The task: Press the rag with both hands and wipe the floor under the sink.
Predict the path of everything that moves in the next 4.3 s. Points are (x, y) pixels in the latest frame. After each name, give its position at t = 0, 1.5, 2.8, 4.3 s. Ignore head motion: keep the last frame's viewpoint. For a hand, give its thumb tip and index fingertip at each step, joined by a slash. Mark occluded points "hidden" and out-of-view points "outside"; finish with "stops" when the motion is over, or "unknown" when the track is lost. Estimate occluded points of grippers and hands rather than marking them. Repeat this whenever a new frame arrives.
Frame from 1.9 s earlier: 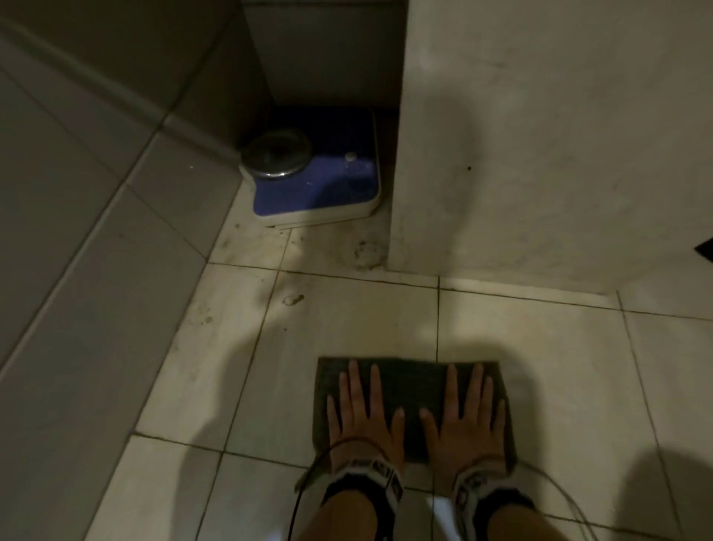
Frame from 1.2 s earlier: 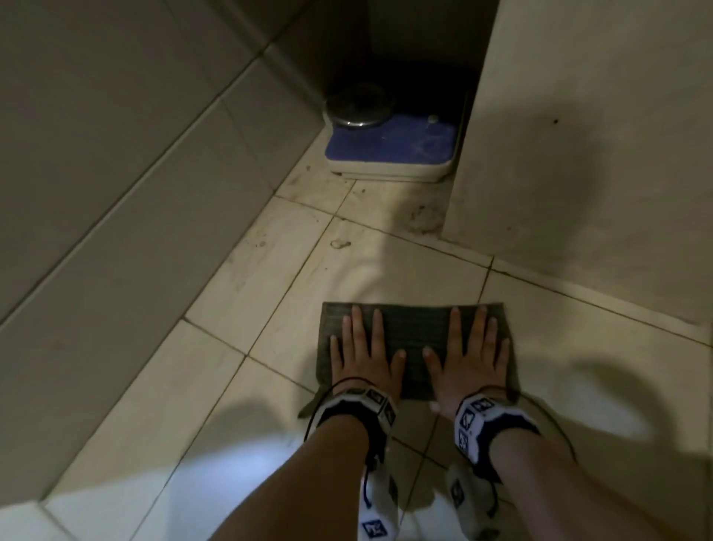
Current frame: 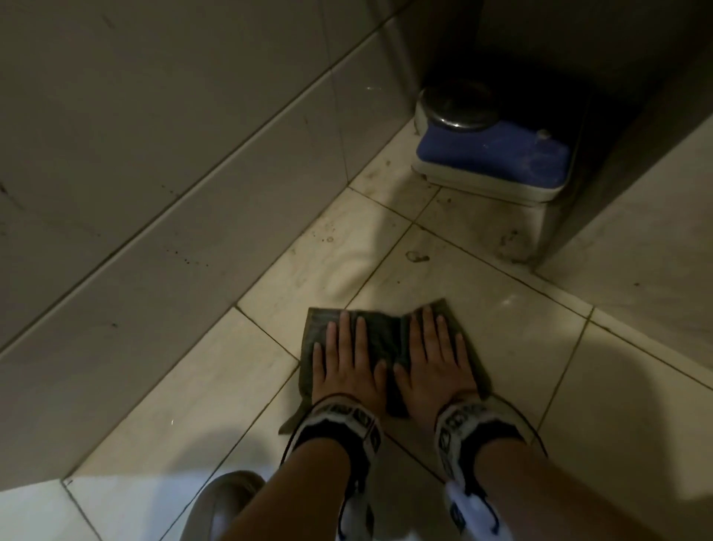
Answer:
dark green rag: (390, 359) (396, 329) (441, 340) (380, 307)
left hand: (383, 354)/(355, 316) (398, 324)/(371, 294) (439, 336)/(439, 290) (368, 298)/(353, 263)
right hand: (396, 363)/(417, 321) (401, 320)/(413, 278) (441, 357)/(454, 331) (391, 312)/(420, 281)

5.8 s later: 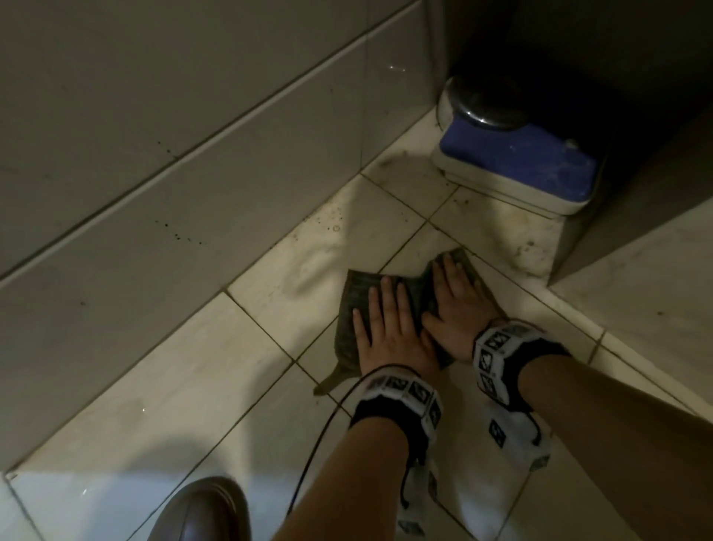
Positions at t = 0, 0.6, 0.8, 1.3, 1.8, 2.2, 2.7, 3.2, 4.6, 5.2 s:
dark green rag: (418, 318) (411, 282) (432, 326) (342, 274) (353, 316) (305, 281) (316, 290) (262, 317) (290, 303) (250, 314)
left hand: (427, 320)/(398, 282) (420, 285)/(401, 249) (438, 331)/(409, 289) (345, 278)/(304, 252) (368, 327)/(323, 305) (314, 292)/(272, 272) (344, 298)/(292, 268) (304, 341)/(238, 291) (316, 328)/(282, 295) (277, 338)/(234, 302)
right hand: (423, 311)/(436, 261) (417, 278)/(421, 232) (437, 319)/(449, 268) (352, 253)/(371, 211) (358, 291)/(372, 241) (298, 259)/(312, 211) (305, 265)/(321, 223) (250, 298)/(264, 258) (301, 296)/(315, 252) (245, 307)/(262, 262)

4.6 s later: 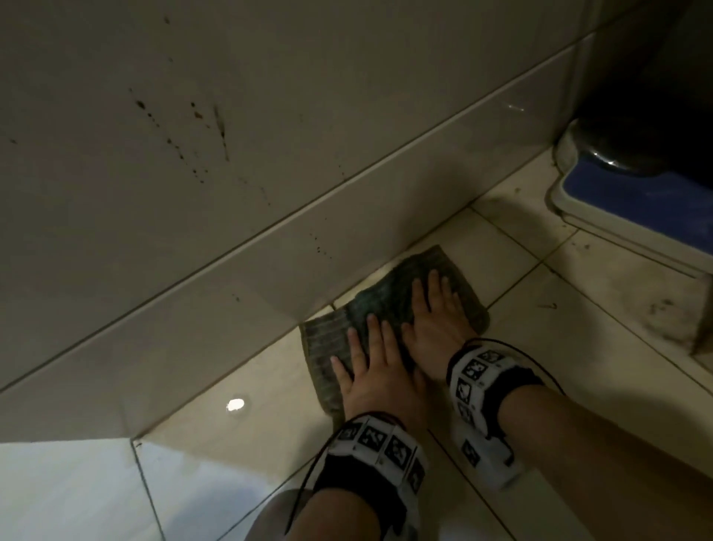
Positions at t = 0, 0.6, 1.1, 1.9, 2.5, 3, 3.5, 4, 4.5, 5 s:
dark green rag: (392, 327) (353, 331) (441, 262) (378, 472) (252, 404) (313, 481) (302, 398) (323, 501) (295, 423) (333, 442)
left hand: (419, 357)/(385, 318) (379, 360)/(339, 317) (451, 286)/(431, 256) outside/(364, 471) (250, 427)/(225, 386) (331, 514)/(302, 451) (311, 433)/(287, 387) outside/(316, 500) (309, 446)/(275, 401) (362, 483)/(327, 424)
right hand: (403, 321)/(420, 279) (350, 324)/(367, 282) (442, 252)/(457, 220) (385, 472)/(394, 400) (252, 409)/(264, 352) (316, 487)/(337, 414) (308, 413)/(322, 351) (328, 523)/(353, 448) (298, 419)/(312, 359) (337, 447)/(347, 381)

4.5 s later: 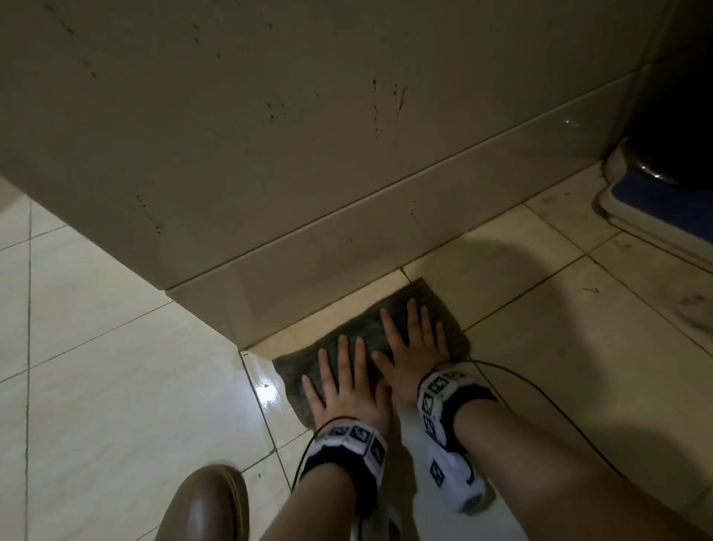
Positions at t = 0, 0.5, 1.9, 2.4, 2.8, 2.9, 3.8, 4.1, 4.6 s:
dark green rag: (371, 354) (404, 368) (525, 309) (582, 439) (651, 430) (686, 435) (698, 382) (588, 290) (540, 298)
left hand: (383, 370)/(356, 334) (429, 398)/(396, 358) (539, 337)/(524, 298) (557, 441)/(579, 404) (667, 429)/(661, 378) (701, 435)/(705, 378) (702, 387)/outside (591, 289)/(605, 263) (549, 303)/(552, 271)
right hand: (373, 350)/(386, 307) (410, 369)/(416, 325) (528, 313)/(535, 283) (562, 448)/(630, 439) (661, 442)/outside (694, 447)/outside outside (598, 308)/(647, 300) (538, 331)/(586, 316)

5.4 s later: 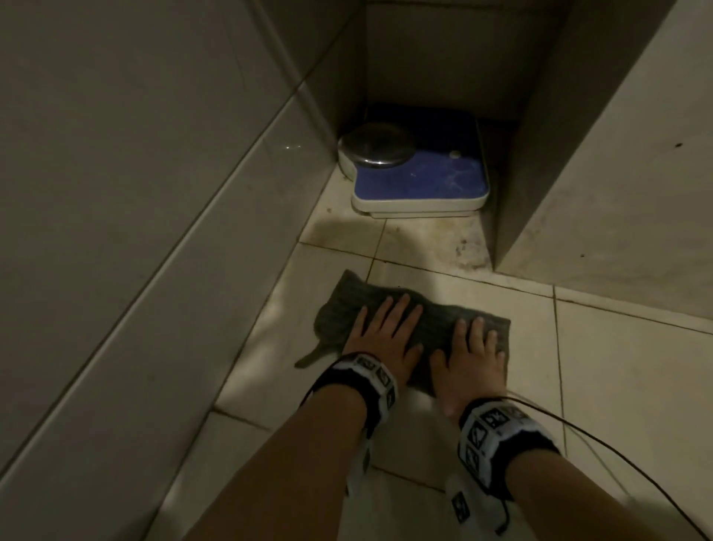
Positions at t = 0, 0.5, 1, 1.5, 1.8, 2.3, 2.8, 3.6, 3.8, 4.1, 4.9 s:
dark green rag: (418, 340) (352, 274) (337, 319) (332, 365) (371, 445) (397, 518) (363, 476) outside outside outside outside
left hand: (419, 341)/(419, 301) (344, 274)/(342, 243) (339, 320)/(324, 286) (334, 378)/(312, 336) (382, 460)/(349, 413) outside/(363, 499) (379, 487)/(323, 450) outside outside outside outside
right hand: (435, 346)/(464, 317) (363, 285)/(385, 253) (356, 343)/(369, 297) (354, 400)/(380, 367) (402, 466)/(422, 437) outside/(429, 448) (390, 479)/(393, 408) outside outside outside (479, 397)/(456, 398)

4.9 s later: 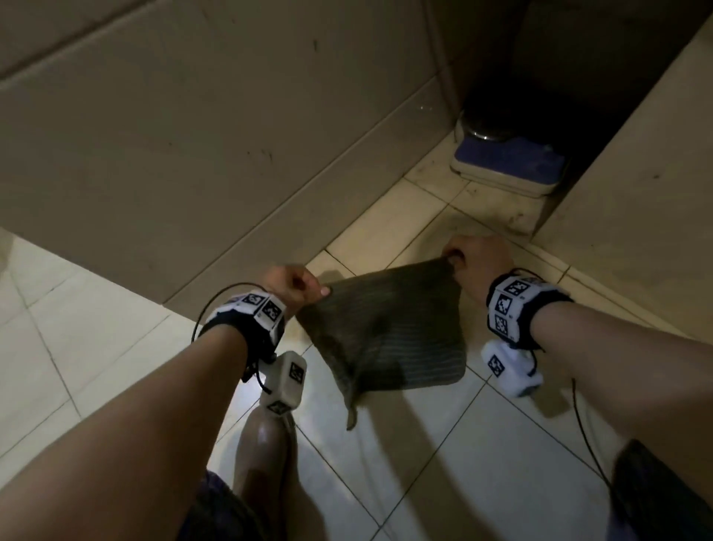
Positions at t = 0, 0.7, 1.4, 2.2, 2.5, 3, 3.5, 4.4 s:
dark green rag: (388, 329) (388, 291) (398, 363) (393, 345) (392, 395) (380, 346) (389, 305) (405, 361)
left hand: (327, 293)/(317, 293) (334, 344)/(329, 339) (344, 391)/(349, 387) (379, 355)/(366, 324) (377, 412)/(362, 377) (366, 354)/(358, 322) (378, 302)/(369, 273) (391, 361)/(384, 330)
right hand: (452, 255)/(443, 256) (473, 302)/(463, 302) (471, 368)/(465, 370) (405, 351)/(411, 319) (406, 400)/(415, 373) (391, 353)/(403, 331) (393, 318)/(408, 297) (415, 371)/(430, 350)

